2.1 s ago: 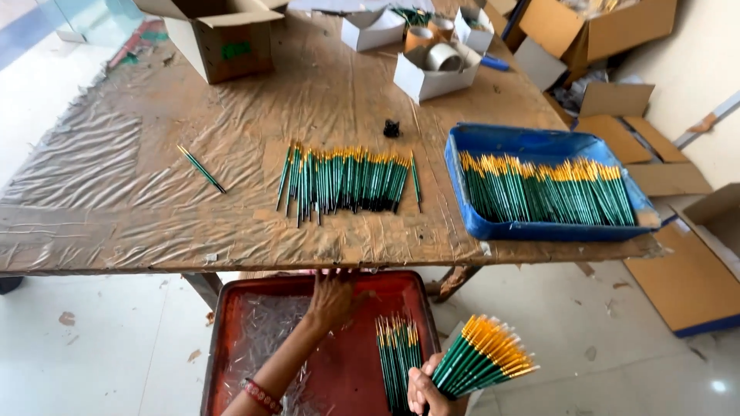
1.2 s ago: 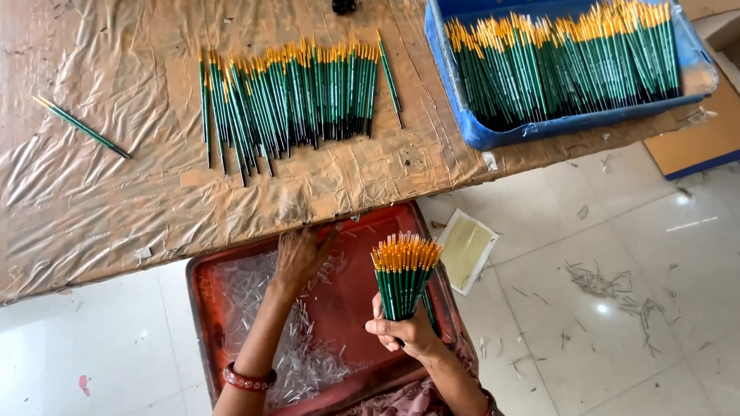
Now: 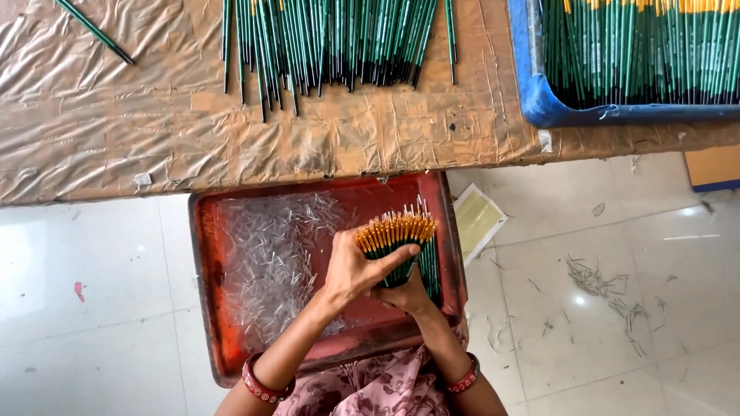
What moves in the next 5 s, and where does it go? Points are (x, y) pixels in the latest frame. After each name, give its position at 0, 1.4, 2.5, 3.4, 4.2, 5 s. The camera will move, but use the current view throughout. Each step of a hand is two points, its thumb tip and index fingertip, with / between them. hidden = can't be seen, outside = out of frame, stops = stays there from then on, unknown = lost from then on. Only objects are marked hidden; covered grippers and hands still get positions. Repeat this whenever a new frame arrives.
bunch of green paintbrushes: (395, 248) (435, 258) (416, 256) (457, 248) (489, 252) (454, 274)
left hand: (414, 255)/(407, 235) (364, 221)/(374, 218) unknown
right hand: (371, 292)/(370, 267) (391, 274)/(397, 272) (375, 280)/(382, 277) (415, 249)/(417, 251) (446, 256)/(447, 256) (404, 289)/(412, 272)

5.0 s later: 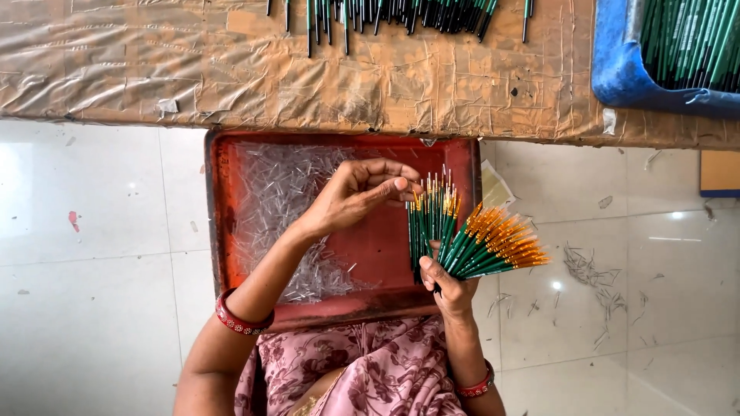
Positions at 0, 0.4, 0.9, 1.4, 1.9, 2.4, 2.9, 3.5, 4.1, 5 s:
bunch of green paintbrushes: (481, 251) (482, 252) (468, 238) (474, 255) (425, 256) (466, 234) (467, 235) (467, 240) (462, 243) (462, 234)
single green paintbrush: (423, 237) (421, 236) (387, 233) hidden hidden hidden hidden hidden hidden hidden
left hand: (400, 184)/(415, 178) (401, 177)/(416, 173) (389, 190)/(390, 175) (399, 177)/(416, 175) (400, 196)/(402, 189) (400, 208)/(407, 198) (380, 173)/(384, 175) (359, 177)/(379, 172) (296, 185)/(311, 168) (332, 254)/(334, 248)
right hand: (427, 260)/(436, 245) (425, 261)/(434, 244) (425, 240)/(431, 235) (422, 259)/(431, 252) (413, 257)/(420, 257) (437, 235)/(440, 235) (440, 237)/(442, 239) (442, 242)/(441, 243) (434, 247)/(437, 246) (426, 237)/(433, 233)

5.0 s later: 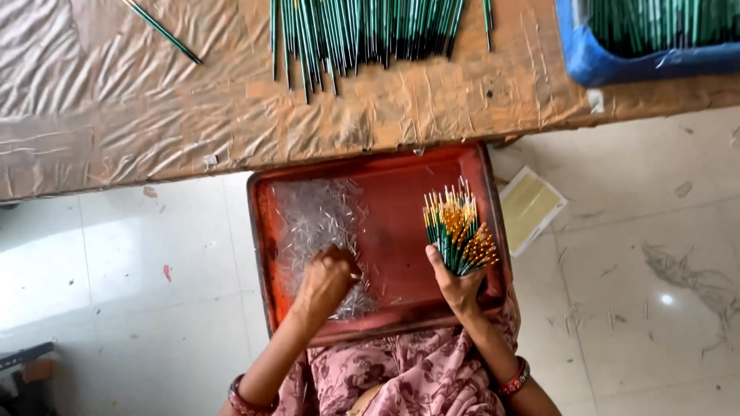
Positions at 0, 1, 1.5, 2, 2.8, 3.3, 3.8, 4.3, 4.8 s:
bunch of green paintbrushes: (466, 246) (456, 253) (452, 253) (473, 252) (463, 256) (477, 234) (490, 255) (521, 248) (509, 253)
left hand: (350, 276)/(351, 270) (342, 215)/(347, 210) (360, 224)/(363, 214) (400, 225)/(400, 211) (404, 220)/(413, 217) (407, 235)/(405, 223) (410, 249)/(412, 243) (424, 249)/(428, 241) (425, 237)/(431, 229)
right hand: (431, 252)/(439, 248) (421, 257)/(423, 261) (417, 260)/(422, 265) (434, 262)/(440, 258) (425, 279)/(430, 270) (456, 253)/(455, 247) (448, 264)/(466, 245) (463, 260)/(465, 255) (457, 245)/(475, 227)

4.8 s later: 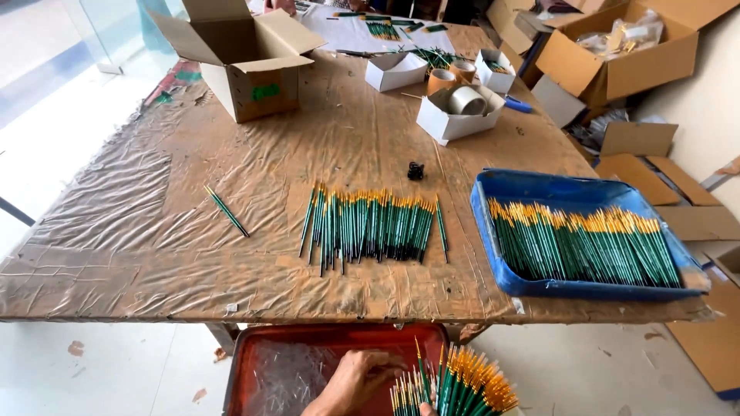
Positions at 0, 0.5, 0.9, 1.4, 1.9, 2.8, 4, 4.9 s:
bunch of green paintbrushes: (469, 391) (462, 391) (463, 389) (455, 394) (418, 394) (429, 388) (446, 386) (435, 385)
left hand: (397, 368)/(402, 361) (387, 363)/(389, 356) (381, 343)/(383, 338) (368, 325)/(382, 319) (366, 346)/(365, 345) (371, 340)/(382, 338) (380, 347)/(390, 342) (388, 364)/(392, 356)
right hand: (423, 385)/(436, 367) (420, 401)/(425, 396) (418, 401)/(423, 395) (411, 408)/(415, 401) (401, 398)/(412, 385) (394, 412)/(395, 402) (407, 410)/(415, 396) (400, 407)/(406, 400)

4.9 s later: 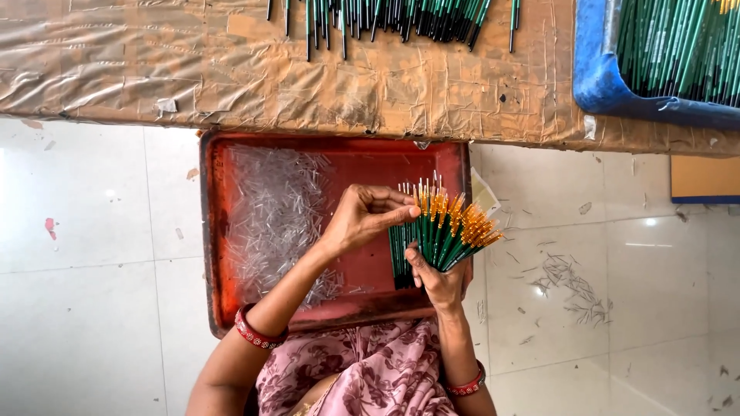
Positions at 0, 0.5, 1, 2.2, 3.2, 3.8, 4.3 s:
bunch of green paintbrushes: (453, 236) (462, 229) (462, 239) (415, 223) (440, 219) (460, 231) (456, 236)
left hand: (408, 211)/(412, 202) (385, 208)/(385, 190) (394, 183)/(408, 178) (338, 176)/(336, 176) (322, 170)/(322, 171) (387, 181)/(393, 175) (398, 184)/(403, 180)
right hand: (411, 250)/(418, 244) (426, 239)/(430, 232) (415, 253)/(423, 243) (395, 242)/(393, 242) (403, 242)/(401, 239) (418, 242)/(423, 235) (414, 243)/(419, 237)

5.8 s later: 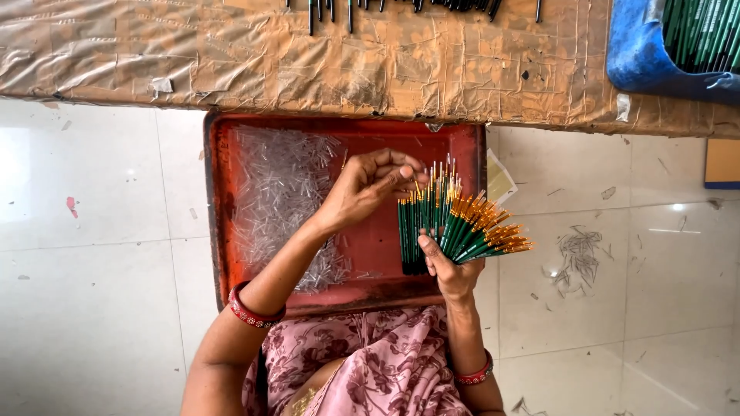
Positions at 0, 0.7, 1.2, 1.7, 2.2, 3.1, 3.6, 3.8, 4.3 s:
bunch of green paintbrushes: (474, 233) (467, 221) (471, 225) (471, 217) (473, 228) (469, 221) (467, 218) (468, 219) (472, 228)
single green paintbrush: hidden hidden hidden hidden hidden (422, 218) (394, 205) (383, 236) hidden
left hand: (405, 171)/(418, 169) (402, 180)/(418, 171) (409, 179)/(419, 173) (389, 183)/(389, 170) (412, 170)/(424, 166) (407, 191)/(405, 177) (389, 175)/(390, 172) (400, 197)/(400, 183) (404, 164)/(418, 160)

